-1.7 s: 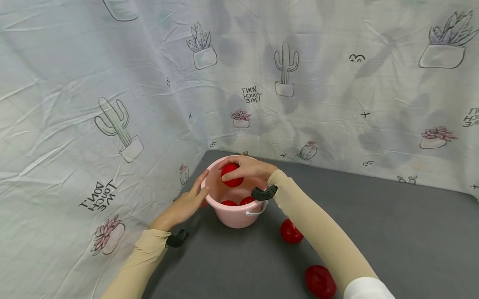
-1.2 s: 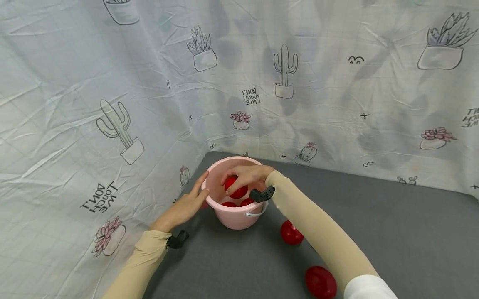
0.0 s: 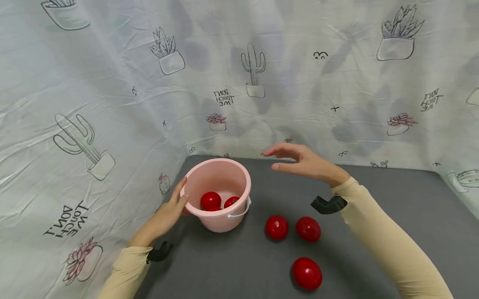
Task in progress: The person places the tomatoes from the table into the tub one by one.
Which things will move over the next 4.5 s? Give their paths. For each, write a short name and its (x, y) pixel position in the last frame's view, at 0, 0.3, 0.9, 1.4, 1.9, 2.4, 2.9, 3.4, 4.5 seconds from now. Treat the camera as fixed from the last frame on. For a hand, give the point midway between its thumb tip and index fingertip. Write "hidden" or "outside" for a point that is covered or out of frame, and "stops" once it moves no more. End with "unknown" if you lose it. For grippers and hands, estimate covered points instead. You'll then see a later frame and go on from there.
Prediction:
red tomato: (308, 229) (308, 229) (308, 229) (308, 229) (308, 229) (308, 229) (309, 228) (309, 228) (318, 220)
right hand: (267, 163) (309, 185) (313, 203) (306, 213) (303, 219) (302, 221) (300, 224) (298, 228) (306, 219)

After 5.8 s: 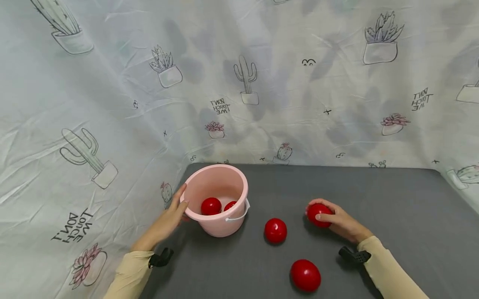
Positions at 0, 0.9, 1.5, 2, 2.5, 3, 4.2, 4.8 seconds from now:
red tomato: (320, 215) (319, 175) (296, 151) (260, 144) (232, 150) (215, 157) (209, 172) (218, 193)
right hand: (312, 212) (312, 170) (289, 146) (252, 141) (223, 147) (206, 154) (196, 174) (194, 181)

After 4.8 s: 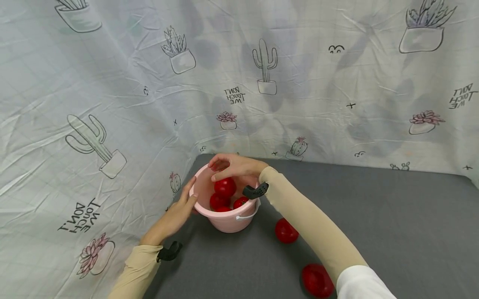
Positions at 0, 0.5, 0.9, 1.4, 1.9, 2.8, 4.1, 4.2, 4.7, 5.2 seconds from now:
red tomato: (317, 281) (317, 281) (317, 281) (317, 281) (317, 281) (319, 280) (316, 229) (312, 219) (305, 175) (290, 149)
right hand: (207, 174) (206, 171) (219, 163) (284, 193) (307, 259) (308, 286) (305, 228) (302, 216) (297, 169) (280, 142)

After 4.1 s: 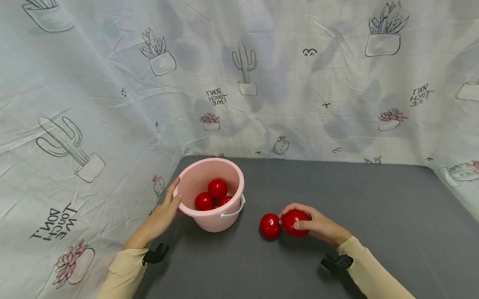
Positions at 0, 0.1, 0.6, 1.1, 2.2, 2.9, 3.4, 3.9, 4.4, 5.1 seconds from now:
red tomato: (296, 223) (293, 213) (285, 172) (270, 147) (212, 143) (201, 159) (199, 172) (200, 181) (204, 193) (195, 198)
right hand: (286, 222) (283, 211) (277, 166) (260, 141) (201, 136) (190, 156) (184, 173) (185, 185) (188, 189) (187, 150)

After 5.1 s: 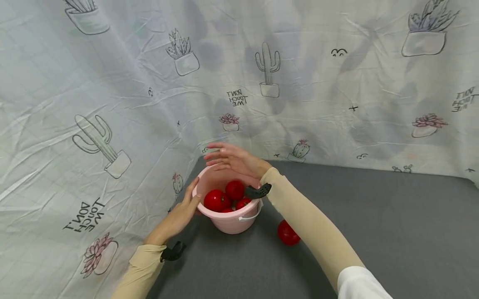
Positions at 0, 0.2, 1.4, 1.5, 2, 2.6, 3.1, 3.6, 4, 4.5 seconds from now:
red tomato: (288, 233) (288, 233) (288, 233) (288, 233) (288, 233) (288, 233) (288, 230) (291, 221) (306, 204) (316, 171)
right hand: (209, 152) (226, 138) (286, 199) (285, 202) (279, 214) (276, 226) (275, 231) (281, 220) (295, 200) (307, 166)

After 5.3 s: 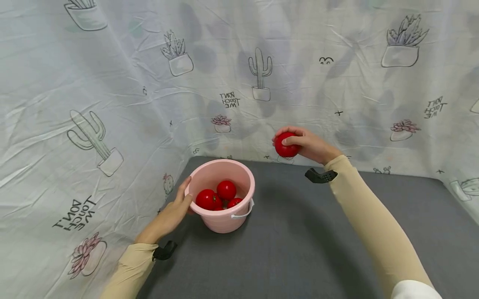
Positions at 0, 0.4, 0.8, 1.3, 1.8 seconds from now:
red tomato: (287, 145) (273, 143) (255, 139) (230, 153) (220, 165)
right hand: (277, 139) (264, 138) (245, 135) (220, 150) (210, 163)

